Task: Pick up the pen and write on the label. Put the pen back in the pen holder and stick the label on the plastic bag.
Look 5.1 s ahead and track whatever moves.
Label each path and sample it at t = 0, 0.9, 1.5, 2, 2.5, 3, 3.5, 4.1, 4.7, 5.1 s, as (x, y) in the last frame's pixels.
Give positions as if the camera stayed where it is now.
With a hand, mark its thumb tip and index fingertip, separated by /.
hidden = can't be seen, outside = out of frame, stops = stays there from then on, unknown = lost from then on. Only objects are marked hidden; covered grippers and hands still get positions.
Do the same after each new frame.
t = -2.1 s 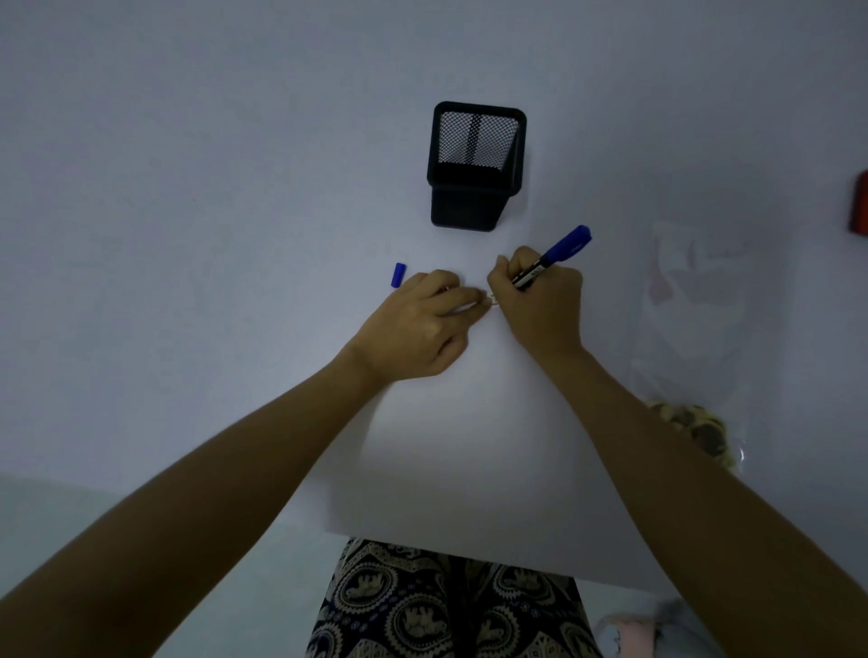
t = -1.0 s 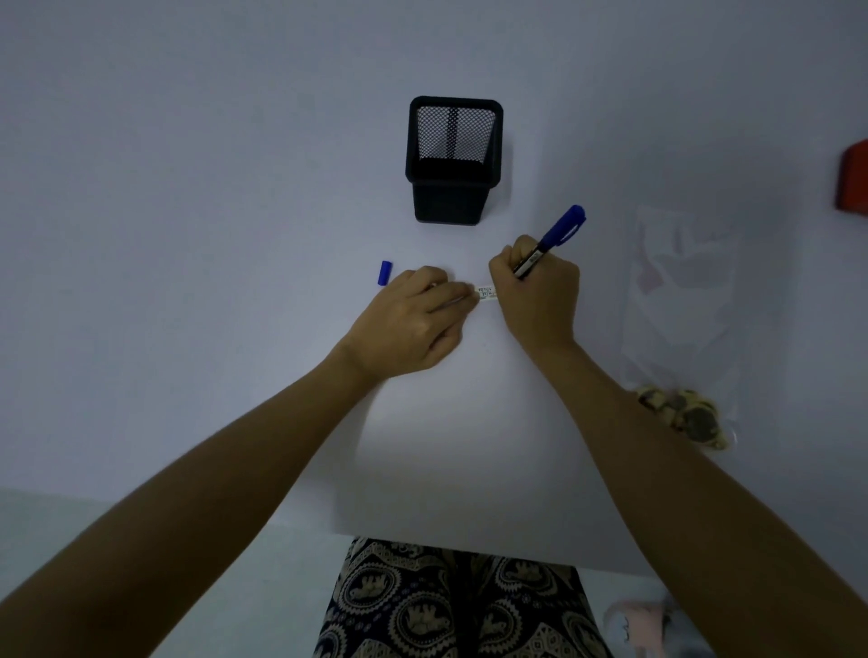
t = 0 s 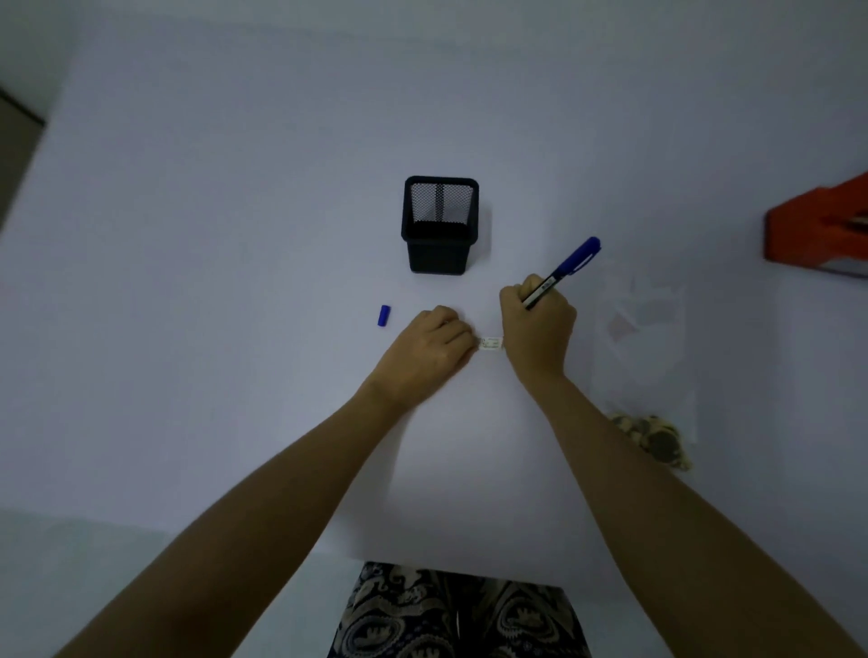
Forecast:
blue marker pen: (552, 281) (508, 235) hidden hidden hidden hidden outside (412, 54) (437, 137) (436, 151)
small blue pen cap: (384, 316) (388, 308) (404, 48) outside outside outside (331, 18) hidden hidden (420, 179)
small white written label: (490, 345) (474, 357) stops
left hand: (473, 347)/(470, 339) (384, 313)/(379, 310) (392, 70)/(407, 31) outside outside outside (345, 18)/(353, 11) (400, 125)/(408, 121) (426, 177)/(434, 175) (417, 184)/(425, 180)
right hand: (513, 291)/(521, 311) (440, 242)/(441, 269) (485, 1)/(490, 2) outside outside outside (452, 159)/(454, 154) (465, 218)/(465, 202) (466, 227)/(468, 204) (465, 236)/(467, 208)

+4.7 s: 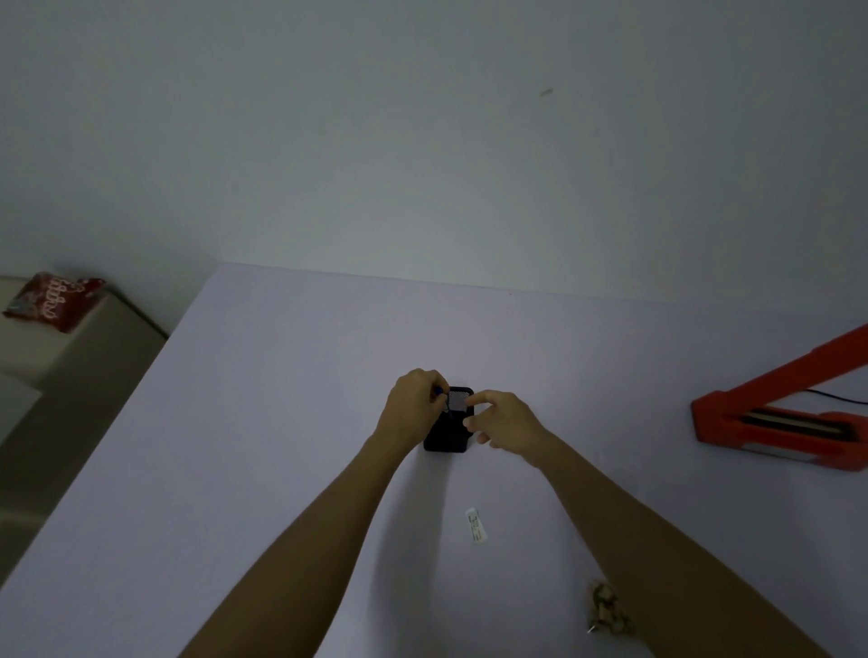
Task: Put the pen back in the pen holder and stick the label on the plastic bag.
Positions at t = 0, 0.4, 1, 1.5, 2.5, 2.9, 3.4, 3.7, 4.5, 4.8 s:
blue marker pen: (446, 407) (445, 411) (438, 401) (432, 394) stops
small white written label: (475, 525) (475, 525) (475, 525) (475, 525) (494, 480) (581, 363) (611, 368) (624, 345) (615, 334) (575, 345)
left hand: (437, 391)/(442, 389) (430, 394)/(436, 390) (432, 390)/(439, 376) (434, 459)/(440, 446) (472, 450)/(476, 441) (580, 368)/(581, 362) (598, 364)/(586, 346) (634, 348)/(626, 331) (617, 320)/(610, 326) (573, 326)/(569, 335)
right hand: (465, 425)/(466, 406) (464, 431)/(465, 409) (462, 435)/(465, 414) (476, 513)/(476, 487) (489, 468)/(491, 457) (588, 360)/(583, 358) (624, 375)/(613, 367) (629, 346)/(612, 343) (631, 334)/(613, 329) (620, 361)/(604, 359)

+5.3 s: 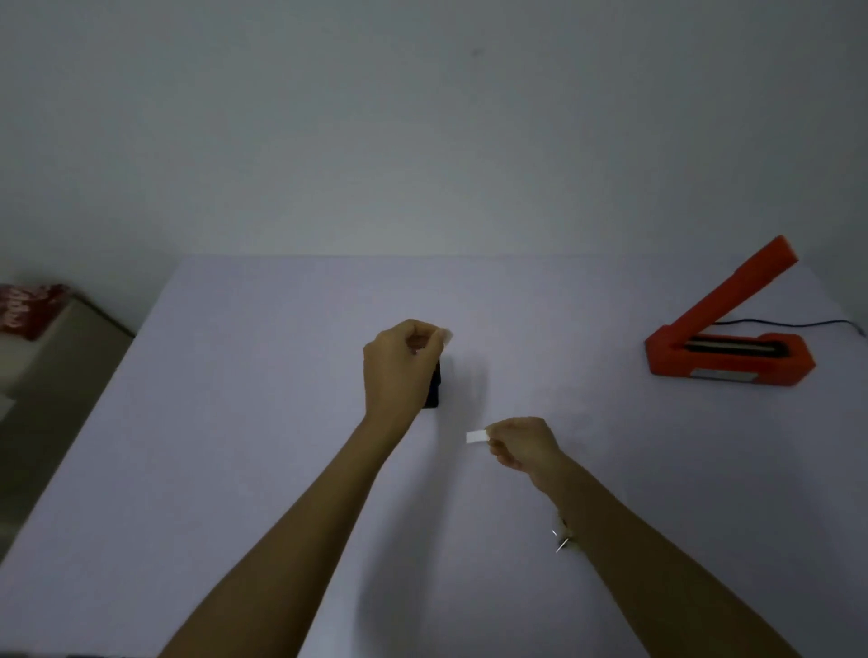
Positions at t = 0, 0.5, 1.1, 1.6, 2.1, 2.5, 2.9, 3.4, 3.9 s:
small white written label: (446, 335) (438, 360) (523, 310) (618, 309) (688, 328) (605, 434) (588, 479) stops
white label backing strip: (477, 437) (457, 466) stops
left hand: (443, 327)/(440, 335) (432, 354)/(431, 358) (517, 319)/(515, 312) (567, 283)/(580, 261) (661, 313)/(659, 321) (587, 427)/(586, 435) (575, 471)/(571, 482) (572, 470)/(565, 479) (574, 473)/(551, 465)
right hand: (491, 436)/(489, 438) (492, 442)/(479, 437) (535, 307)/(525, 316) (644, 318)/(628, 314) (705, 326)/(698, 331) (617, 434)/(610, 439) (596, 478)/(607, 491) (596, 480)/(603, 487) (592, 479)/(622, 473)

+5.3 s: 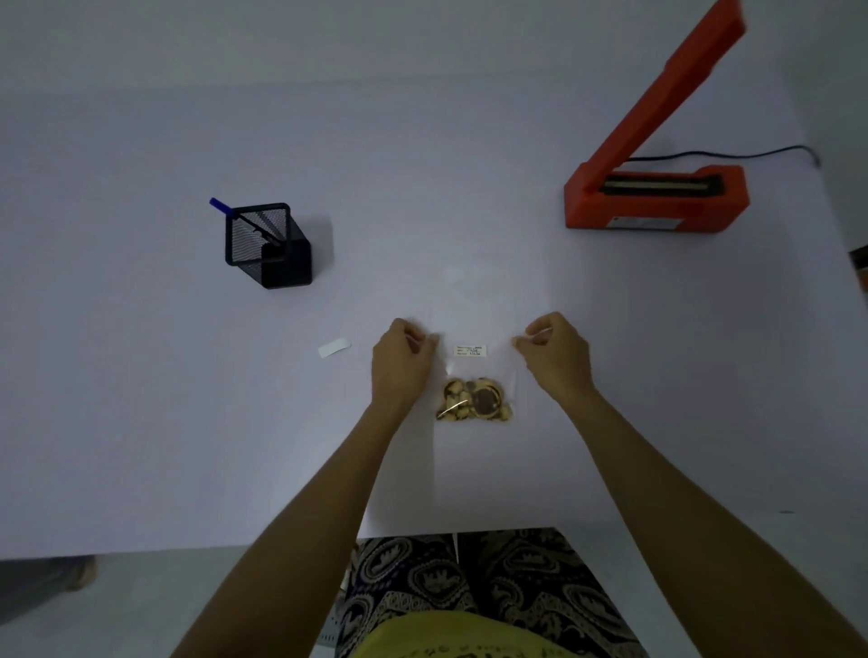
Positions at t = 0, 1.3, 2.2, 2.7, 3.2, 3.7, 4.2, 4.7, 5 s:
small white written label: (469, 350) (471, 357) (458, 309) (423, 220) (417, 211) stops
clear plastic bag with brown pieces: (475, 341) (478, 348) (463, 297) (426, 214) (421, 204) stops
red heat sealer: (654, 198) (654, 198) (654, 198) (654, 198) (654, 198) (654, 198) (656, 197) (630, 140) (625, 124)
left hand: (434, 331)/(422, 338) (459, 347)/(460, 362) (442, 337)/(437, 330) (392, 241)/(387, 236) (382, 229)/(368, 221) (534, 209)/(529, 199) (608, 199)/(589, 165) (575, 155)/(551, 126) (571, 139)/(554, 118)
right hand: (516, 338)/(530, 335) (479, 351)/(481, 354) (478, 310)/(484, 312) (438, 226)/(457, 215) (441, 191)/(466, 205) (691, 238)/(722, 235) (717, 219)/(736, 199) (693, 154)/(706, 139) (684, 141)/(699, 125)

